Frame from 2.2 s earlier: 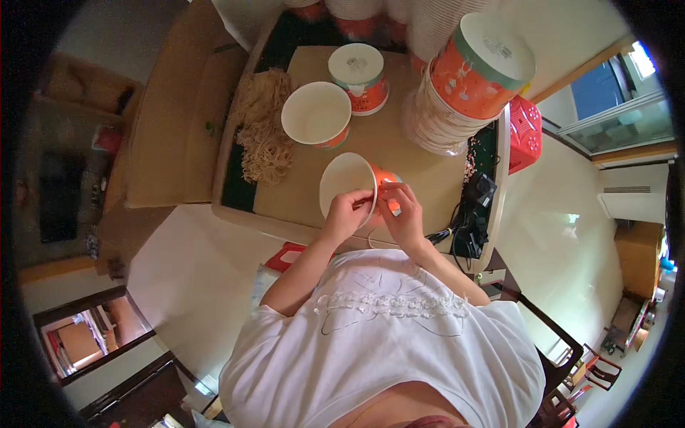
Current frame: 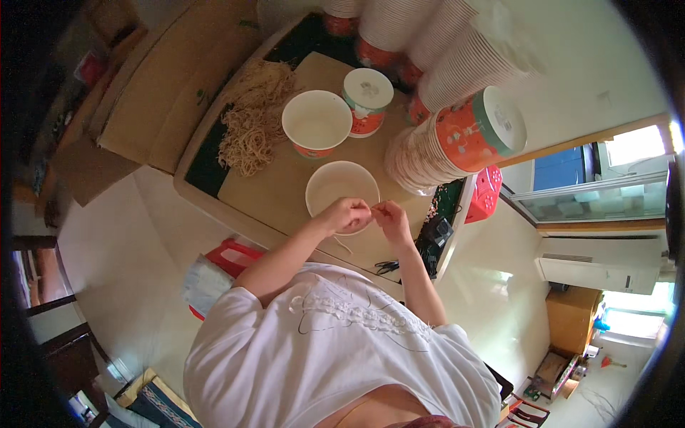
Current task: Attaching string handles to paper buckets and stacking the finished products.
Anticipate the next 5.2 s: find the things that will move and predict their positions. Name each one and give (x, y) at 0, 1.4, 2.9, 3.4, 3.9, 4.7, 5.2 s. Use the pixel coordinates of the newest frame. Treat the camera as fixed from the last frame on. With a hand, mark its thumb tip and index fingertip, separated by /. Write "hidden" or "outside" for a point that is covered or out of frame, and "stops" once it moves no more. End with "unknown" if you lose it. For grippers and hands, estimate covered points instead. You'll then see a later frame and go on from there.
beige string handle: (358, 223) (354, 222) (363, 207) stops
left hand: (368, 215)/(366, 217) (359, 203)/(361, 208) (360, 209)/(360, 205) (358, 199)/(357, 200) (356, 199)/(355, 200) (356, 198)/(355, 198) (359, 208)/(358, 206)

